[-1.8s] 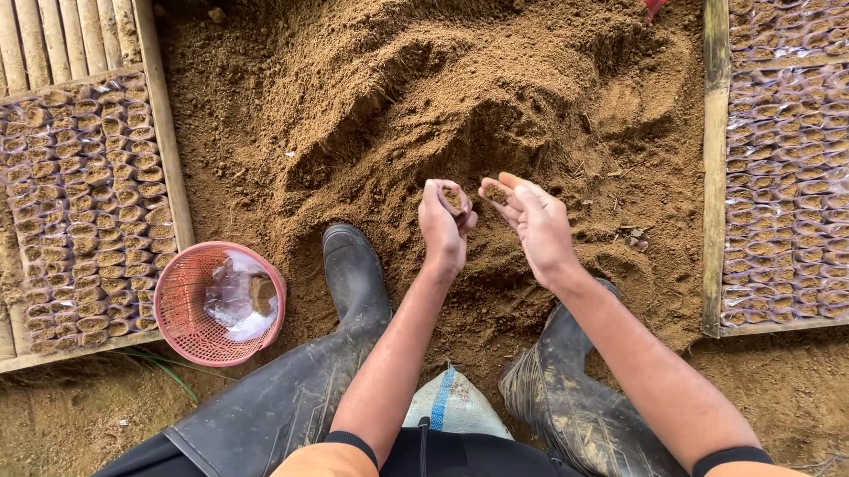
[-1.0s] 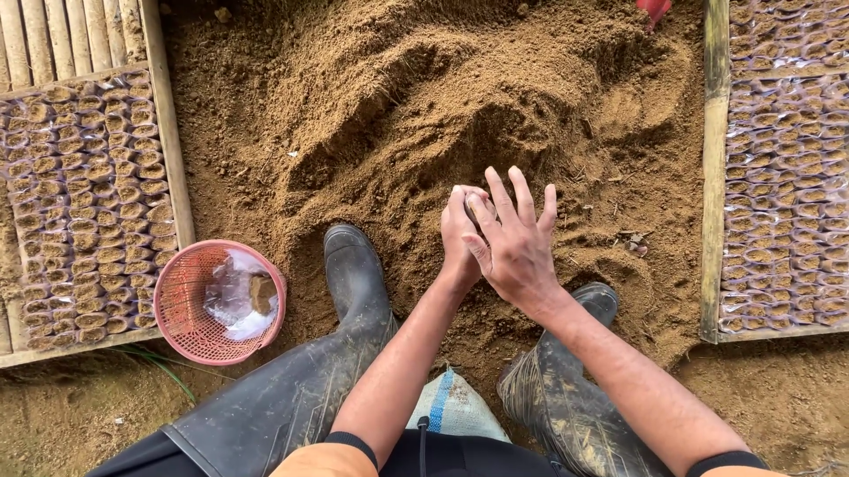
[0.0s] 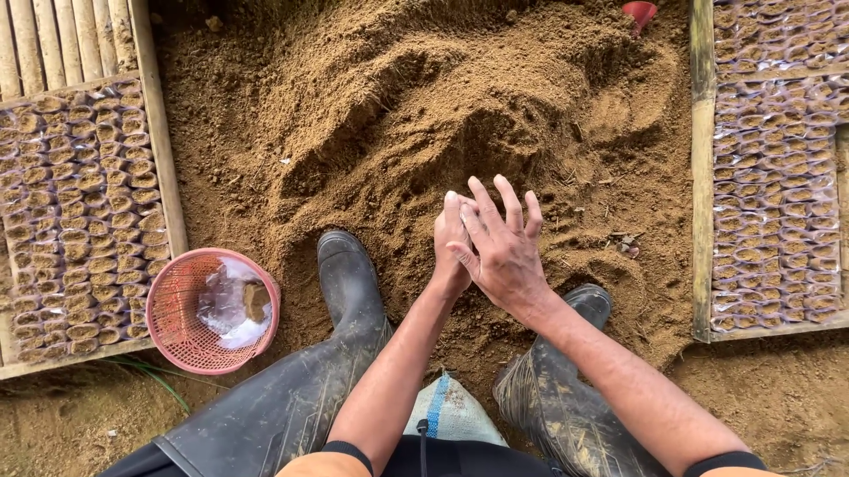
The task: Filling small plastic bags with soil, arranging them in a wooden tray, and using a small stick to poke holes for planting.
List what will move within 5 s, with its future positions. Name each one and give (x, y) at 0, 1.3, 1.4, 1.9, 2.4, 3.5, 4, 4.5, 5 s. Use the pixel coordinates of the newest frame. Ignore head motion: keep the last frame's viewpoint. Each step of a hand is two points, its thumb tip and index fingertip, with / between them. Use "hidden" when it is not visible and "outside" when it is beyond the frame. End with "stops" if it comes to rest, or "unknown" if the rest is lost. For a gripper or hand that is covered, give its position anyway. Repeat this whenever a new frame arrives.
small plastic bag of soil: (468, 217) (404, 198) (406, 198) (412, 199) (436, 206) (443, 203) stops
left hand: (453, 196)/(486, 212) (385, 178)/(409, 186) (385, 179)/(411, 186) (393, 180)/(418, 185) (416, 185)/(443, 195) (425, 188)/(450, 191) (427, 190)/(452, 193) (428, 189)/(460, 199) (427, 184)/(463, 192)
right hand: (446, 245)/(466, 211) (490, 208)/(480, 196) (496, 205)/(490, 194) (522, 178)/(483, 179) (478, 190)/(448, 169) (461, 208)/(454, 202) (450, 215)/(445, 191) (432, 230)/(443, 201) (435, 234)/(448, 196)

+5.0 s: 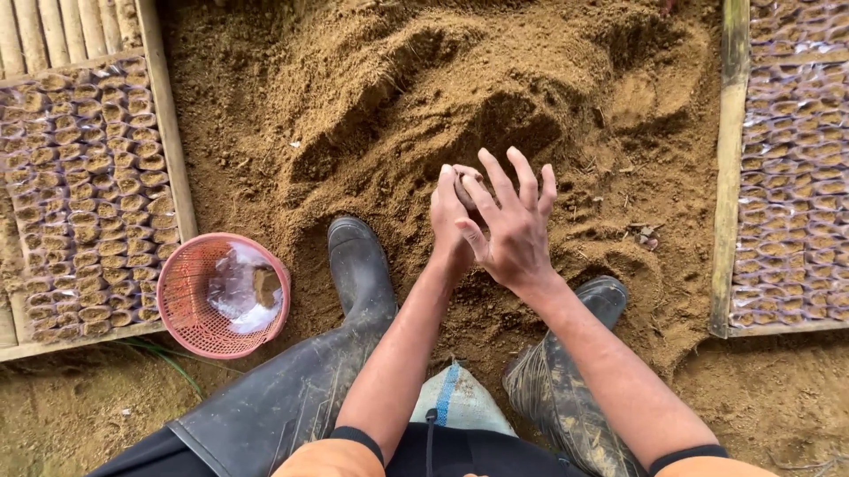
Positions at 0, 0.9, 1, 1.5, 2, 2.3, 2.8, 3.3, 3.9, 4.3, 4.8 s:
small plastic bag of soil: (464, 189) (431, 186) (427, 184) (430, 186) (457, 191) (458, 192) (464, 188) (465, 190) (460, 193) (460, 190) (424, 185)
left hand: (444, 170)/(480, 179) (414, 160)/(440, 175) (410, 160)/(435, 172) (411, 166)/(435, 174) (435, 174)/(460, 181) (440, 176)/(471, 179) (444, 172)/(468, 175) (446, 173)/(474, 177) (448, 180)/(479, 189) (450, 173)/(477, 183) (407, 162)/(431, 172)
right hand: (452, 223)/(467, 183) (465, 236)/(466, 202) (482, 229)/(469, 211) (523, 184)/(509, 176) (487, 189)/(485, 152) (475, 205)/(466, 171) (467, 206)/(464, 202) (469, 204)/(468, 194) (450, 216)/(462, 189) (449, 221)/(462, 185) (478, 213)/(489, 172)

